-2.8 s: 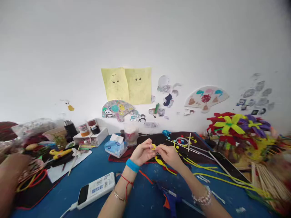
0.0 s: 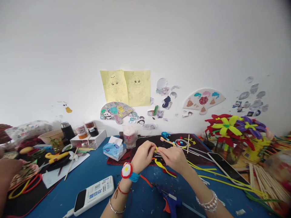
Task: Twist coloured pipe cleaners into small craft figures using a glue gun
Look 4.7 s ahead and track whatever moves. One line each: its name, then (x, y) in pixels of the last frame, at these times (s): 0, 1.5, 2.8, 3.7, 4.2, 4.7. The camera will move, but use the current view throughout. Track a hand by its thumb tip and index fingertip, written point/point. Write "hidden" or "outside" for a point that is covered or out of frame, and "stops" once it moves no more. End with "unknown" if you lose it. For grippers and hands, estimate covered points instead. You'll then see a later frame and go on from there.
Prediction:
left hand: (155, 147)/(158, 150) (156, 152)/(154, 157) (157, 154)/(157, 159) (154, 150)/(153, 151) (153, 152)/(152, 155) (154, 152)/(155, 156)

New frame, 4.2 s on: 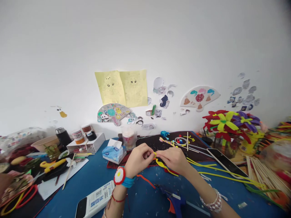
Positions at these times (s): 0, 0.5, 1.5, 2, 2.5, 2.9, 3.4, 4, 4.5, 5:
pink and yellow twisted pipe cleaner: (170, 144) (174, 143) (162, 161) (158, 162) (157, 152) (155, 158) (156, 158) (158, 155) (158, 145) (160, 146)
left hand: (154, 153)/(154, 156) (155, 153)/(157, 157) (157, 150)/(157, 152) (154, 148)/(156, 151) (152, 143)/(153, 144) (148, 141)/(148, 144) (153, 144)/(154, 145) (156, 146)/(159, 145) (158, 148)/(160, 143) (158, 149)/(162, 143)
right hand: (159, 155)/(156, 154) (161, 154)/(159, 153) (158, 149)/(159, 153) (158, 148)/(159, 152) (153, 152)/(152, 150) (161, 143)/(157, 143) (159, 146)/(157, 152) (159, 148)/(161, 158) (160, 148)/(161, 155) (160, 148)/(164, 156)

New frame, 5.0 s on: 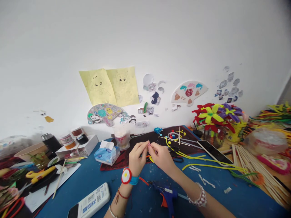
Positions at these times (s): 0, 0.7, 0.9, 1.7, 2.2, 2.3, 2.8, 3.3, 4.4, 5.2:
pink and yellow twisted pipe cleaner: (149, 145) (150, 147) (150, 148) (152, 160) (151, 153) (151, 153) (153, 171) (157, 152) (156, 156) (154, 158)
left hand: (147, 148)/(151, 142) (148, 151)/(153, 145) (146, 150)/(151, 144) (148, 150)/(146, 145) (151, 155)/(150, 153) (150, 155)/(150, 156) (148, 151)/(148, 153) (144, 150)/(144, 150) (151, 154)/(151, 151) (152, 155)/(152, 149)
right hand: (149, 147)/(153, 154) (150, 148)/(155, 155) (149, 149)/(151, 154) (151, 149)/(149, 144) (156, 154)/(152, 153) (157, 157)/(153, 155) (156, 159)/(151, 161) (155, 156)/(151, 151) (156, 149)/(152, 149) (156, 152)/(155, 149)

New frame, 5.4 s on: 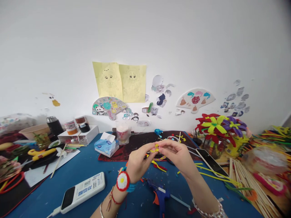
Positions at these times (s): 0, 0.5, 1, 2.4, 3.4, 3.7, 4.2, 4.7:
pink and yellow twisted pipe cleaner: (157, 154) (154, 146) (154, 155) (164, 152) (168, 153) (165, 151) (169, 148) (165, 153)
left hand: (155, 153)/(156, 145) (152, 149)/(152, 143) (152, 144)/(157, 143) (160, 154)/(171, 151) (160, 155)/(163, 146) (157, 154)/(165, 145) (160, 150)/(166, 147) (159, 150)/(156, 140)
right hand: (160, 150)/(159, 146) (160, 150)/(156, 141) (156, 152)/(152, 157) (170, 163)/(175, 157) (153, 146)/(152, 131) (153, 145)/(155, 129) (157, 145)/(156, 129) (149, 157)/(152, 138)

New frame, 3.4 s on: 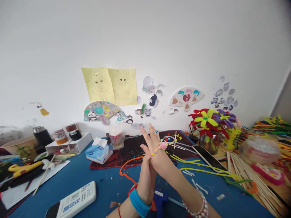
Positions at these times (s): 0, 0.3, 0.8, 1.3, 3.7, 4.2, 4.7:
pink and yellow twisted pipe cleaner: (158, 150) (156, 148) (159, 144) (155, 149) hidden (171, 169) (171, 166)
left hand: (150, 152)/(154, 143) (147, 151)/(156, 142) (150, 147)/(157, 144) (147, 146)/(145, 137) (173, 179)/(172, 178) (173, 174)/(169, 170) (172, 172)/(170, 162)
right hand: (143, 144)/(140, 128) (144, 144)/(144, 126) (147, 142)/(145, 126) (139, 156)/(140, 135) unknown

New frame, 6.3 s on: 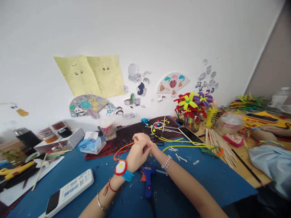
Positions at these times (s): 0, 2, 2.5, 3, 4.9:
pink and yellow twisted pipe cleaner: (152, 147) (151, 149) (151, 148) (155, 147) (165, 144)
left hand: (150, 148)/(151, 150) (153, 149)/(152, 153) (151, 149)/(150, 145) (153, 150)/(157, 147) (164, 144)/(161, 148)

